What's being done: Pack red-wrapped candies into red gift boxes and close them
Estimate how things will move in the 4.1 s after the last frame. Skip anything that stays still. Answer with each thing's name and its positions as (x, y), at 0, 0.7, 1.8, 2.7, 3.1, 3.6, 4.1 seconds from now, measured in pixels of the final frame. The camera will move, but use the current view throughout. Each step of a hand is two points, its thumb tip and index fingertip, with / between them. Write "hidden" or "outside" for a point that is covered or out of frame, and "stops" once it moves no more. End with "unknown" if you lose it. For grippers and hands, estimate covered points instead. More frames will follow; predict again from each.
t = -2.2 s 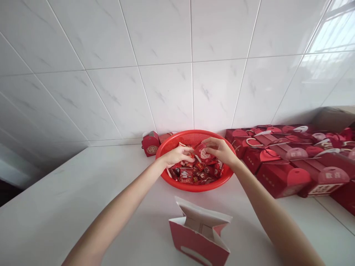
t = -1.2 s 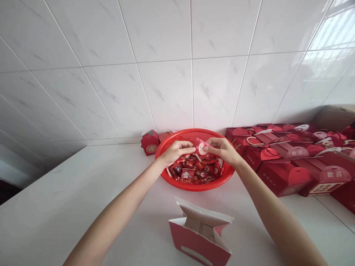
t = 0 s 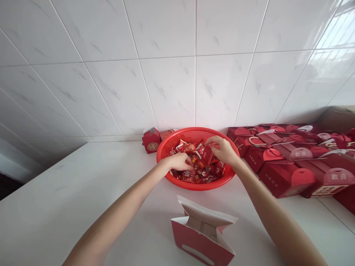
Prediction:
square red snack packet with white edges: hidden (199, 154) (204, 148) (203, 151) (198, 156) (193, 139) (192, 141)
left hand: (192, 171)/(191, 171) (203, 151)/(197, 155) (200, 141)/(188, 150) (200, 142)/(188, 150) (199, 144)/(188, 151) (188, 133)/(183, 144) (184, 133)/(185, 144)
right hand: (215, 149)/(205, 147) (201, 151)/(200, 151) (206, 159)/(200, 153) (204, 155)/(203, 155) (203, 156)/(206, 159) (204, 141)/(202, 149) (210, 138)/(204, 157)

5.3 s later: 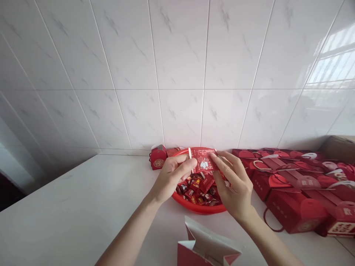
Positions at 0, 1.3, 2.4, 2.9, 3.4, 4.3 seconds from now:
square red snack packet with white edges: (203, 161) (207, 168) (201, 174) (211, 167) (209, 173) (204, 169)
left hand: (196, 159)/(184, 176) (190, 168)/(184, 180) (193, 159)/(192, 163) (209, 181)/(203, 169) (200, 169)/(205, 170) (193, 168)/(201, 167)
right hand: (219, 168)/(210, 155) (224, 162)/(219, 153) (210, 172)/(206, 158) (216, 165)/(221, 159) (215, 165)/(213, 160) (215, 171)/(214, 170)

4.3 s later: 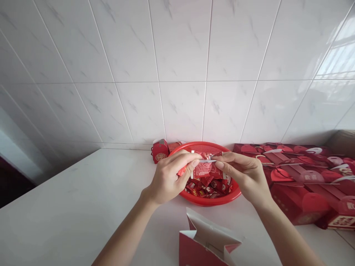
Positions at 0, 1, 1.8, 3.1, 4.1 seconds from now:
handful of red-wrapped candies: hidden hidden hidden (195, 165) (202, 166)
left hand: (195, 161)/(203, 160) (196, 162)/(205, 160) (201, 166)/(206, 160) (193, 151)/(197, 151) (200, 167)/(201, 168)
right hand: (216, 164)/(215, 163) (221, 164)/(216, 161) (219, 164)/(215, 161) (194, 175)/(198, 166) (202, 166)/(206, 165)

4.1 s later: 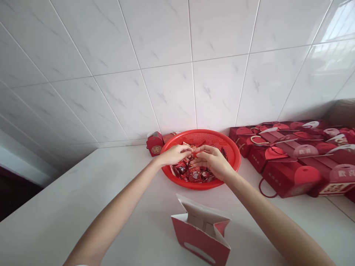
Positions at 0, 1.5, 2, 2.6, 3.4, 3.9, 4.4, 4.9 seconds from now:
handful of red-wrapped candies: (195, 154) (205, 153) (203, 153) (208, 150) stops
left hand: (193, 155)/(195, 156) (187, 159)/(188, 158) (203, 152)/(201, 147) (193, 140)/(193, 145) (190, 178)/(194, 167) (191, 177)/(197, 175) (198, 157)/(198, 152) (197, 153)/(196, 149)
right hand: (193, 154)/(197, 152) (202, 146)/(205, 148) (201, 149)/(202, 147) (200, 151)/(205, 147) (201, 146)/(203, 146) (200, 148)/(203, 148) (208, 143)/(209, 143) (209, 143)/(210, 144)

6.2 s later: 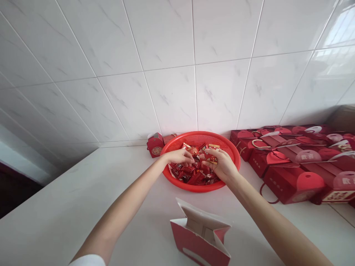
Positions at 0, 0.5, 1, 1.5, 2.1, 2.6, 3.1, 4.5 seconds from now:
red gift bag with window: (201, 234) (201, 234) (201, 234) (201, 234) (207, 236) (207, 227) (207, 227) (206, 216)
handful of red-wrapped candies: (209, 154) (209, 155) (209, 155) (207, 154) (223, 171) (211, 189) (197, 183) (205, 246)
left hand: (195, 165)/(195, 164) (179, 173)/(180, 168) (185, 161)/(189, 158) (190, 161)/(190, 154) (193, 215)/(199, 208) (193, 214)/(201, 190) (194, 215)/(205, 197) (196, 200)/(199, 194)
right hand: (205, 149)/(209, 149) (204, 151)/(208, 150) (203, 151)/(206, 150) (199, 150)/(202, 151) (213, 179)/(213, 175) (198, 193)/(202, 196) (184, 192)/(186, 197) (221, 203)/(219, 193)

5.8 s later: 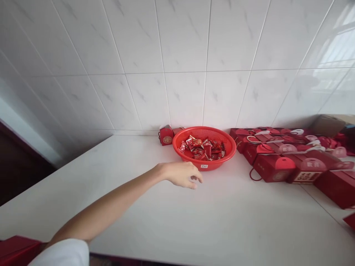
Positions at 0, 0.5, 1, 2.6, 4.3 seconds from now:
small red gift box with gold emblem: (166, 135) (166, 135) hidden (214, 184) (203, 183)
left hand: (196, 187)/(202, 184) (162, 156)/(167, 156) unknown

